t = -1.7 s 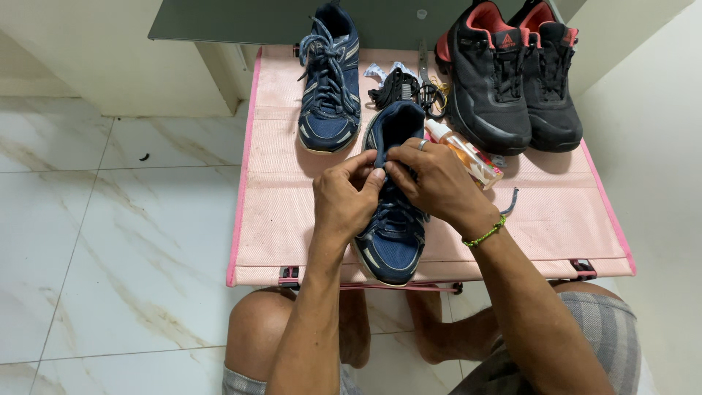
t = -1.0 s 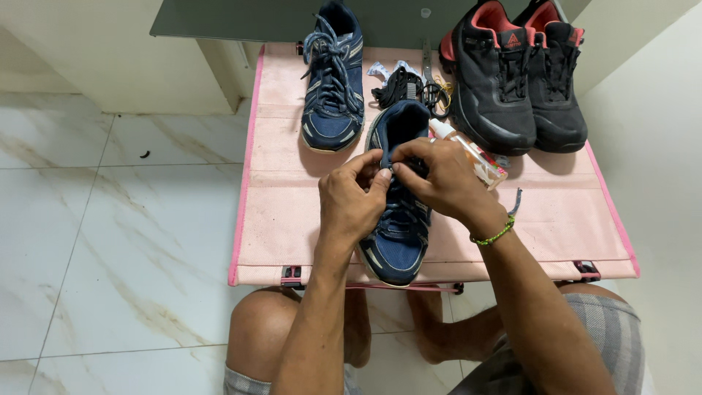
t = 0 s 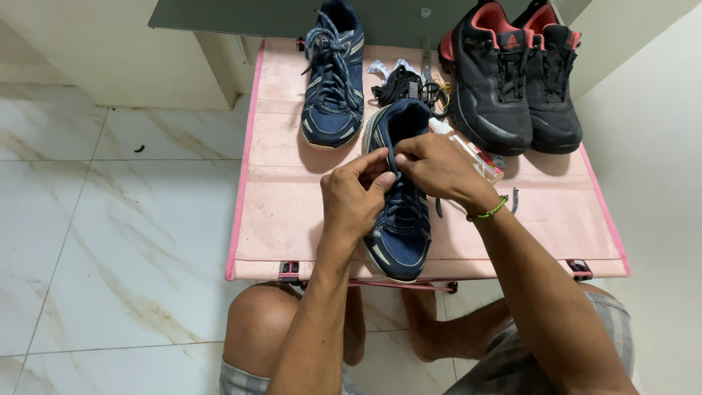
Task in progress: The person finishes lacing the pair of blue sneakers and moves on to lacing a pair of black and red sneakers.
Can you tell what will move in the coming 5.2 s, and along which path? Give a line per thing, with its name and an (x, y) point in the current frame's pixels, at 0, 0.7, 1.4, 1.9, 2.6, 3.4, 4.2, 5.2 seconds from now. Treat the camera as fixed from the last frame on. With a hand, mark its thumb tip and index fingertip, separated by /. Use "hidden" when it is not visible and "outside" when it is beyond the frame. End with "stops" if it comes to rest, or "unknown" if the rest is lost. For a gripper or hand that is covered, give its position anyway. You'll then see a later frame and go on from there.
right hand: (397, 158)/(403, 171) (400, 161)/(400, 157) (401, 163)/(404, 174) (407, 159)/(403, 151) (406, 156)/(404, 152) (399, 161)/(397, 160) (401, 158)/(401, 168) (399, 161)/(396, 164)

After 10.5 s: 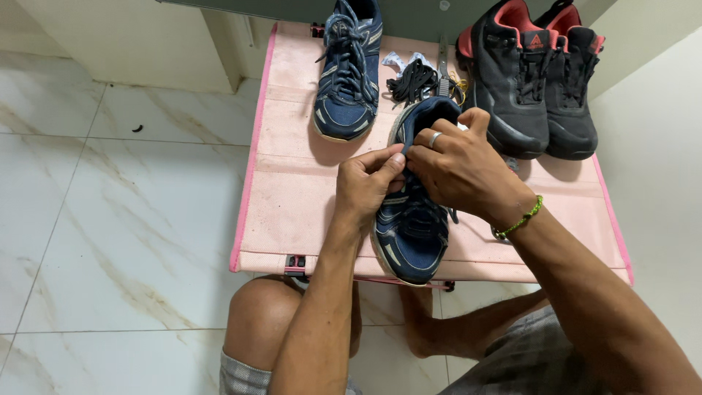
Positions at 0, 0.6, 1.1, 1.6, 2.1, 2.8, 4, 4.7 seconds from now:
left hand: (403, 154)/(400, 145) (394, 152)/(394, 143) (393, 155)/(393, 146) (396, 154)/(396, 148) (396, 154)/(396, 149) (397, 167)/(400, 145) (402, 163)/(403, 144) (408, 158)/(416, 115)

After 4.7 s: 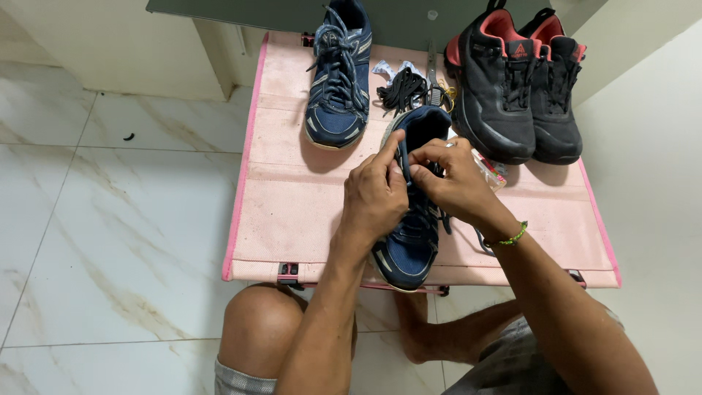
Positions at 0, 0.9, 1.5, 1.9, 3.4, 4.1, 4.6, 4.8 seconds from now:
left hand: (397, 166)/(404, 124) (391, 168)/(394, 152) (399, 169)/(399, 168) (392, 171)/(398, 171) (400, 174)/(399, 153) (388, 169)/(394, 144) (380, 171)/(381, 157) (416, 170)/(403, 162)
right hand: (408, 171)/(404, 167) (417, 169)/(415, 153) (411, 166)/(410, 168) (409, 167)/(410, 163) (409, 169)/(419, 171) (407, 169)/(411, 173) (437, 152)/(431, 131) (436, 164)/(433, 149)

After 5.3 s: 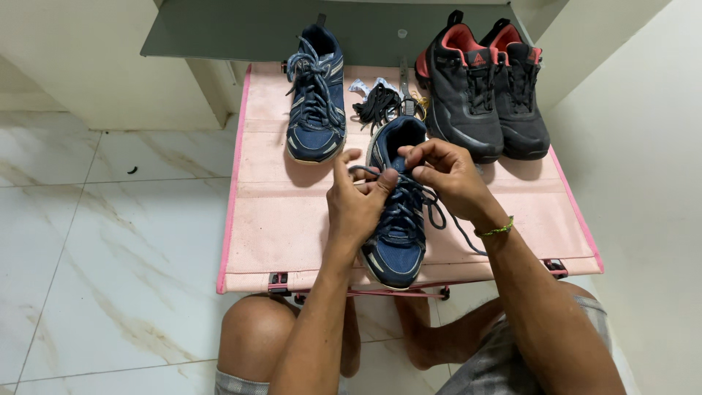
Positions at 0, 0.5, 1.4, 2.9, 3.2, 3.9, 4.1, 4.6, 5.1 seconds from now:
blue shoelace: (403, 192) (404, 191) (404, 190) (405, 184) (405, 184) (404, 184) (407, 177) (393, 163) (404, 173)
left hand: (396, 173)/(356, 156) (397, 176)/(340, 150) (364, 157)/(338, 160) (375, 168)/(305, 125) (388, 161)/(379, 195) (359, 164)/(374, 177) (387, 155)/(395, 146) (410, 162)/(384, 170) (406, 177)/(404, 162)
right hand: (409, 170)/(407, 162) (408, 178)/(409, 165) (424, 164)/(424, 161) (461, 155)/(470, 162) (427, 159)/(423, 176) (442, 155)/(434, 160) (456, 149)/(458, 132) (414, 161)/(401, 167) (414, 168)/(406, 150)

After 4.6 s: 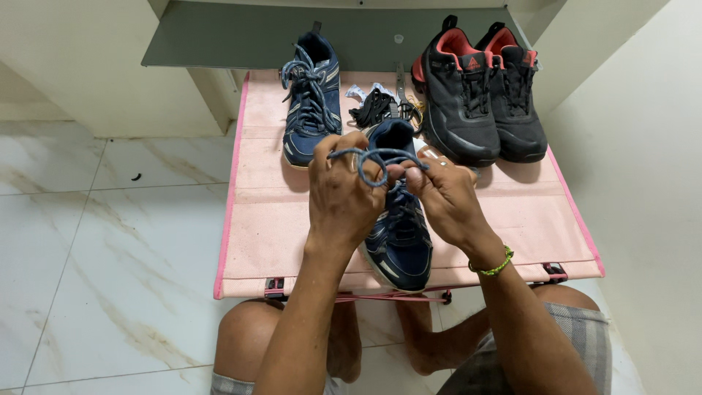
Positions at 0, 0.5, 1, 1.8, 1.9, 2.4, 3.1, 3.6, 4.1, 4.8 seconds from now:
blue shoelace: (385, 168) (397, 178) (406, 171) (406, 183) (406, 177) (409, 179) (402, 181) (404, 181) (395, 184) (397, 185)
left hand: (402, 167)/(377, 175) (399, 182)/(397, 167) (395, 172)/(384, 164) (390, 166)/(409, 163) (394, 179)/(409, 164) (391, 174)/(399, 168) (383, 181)/(381, 162) (378, 164)/(373, 148) (373, 171)/(346, 177) (385, 179)/(351, 192)
right hand: (406, 166)/(394, 172) (407, 173)/(398, 155) (426, 153)/(418, 150) (413, 164)/(412, 155) (416, 162)/(417, 154) (429, 161)/(423, 155) (419, 171)/(411, 176) (437, 169)/(430, 176) (426, 186)/(443, 177) (443, 193)/(444, 186)

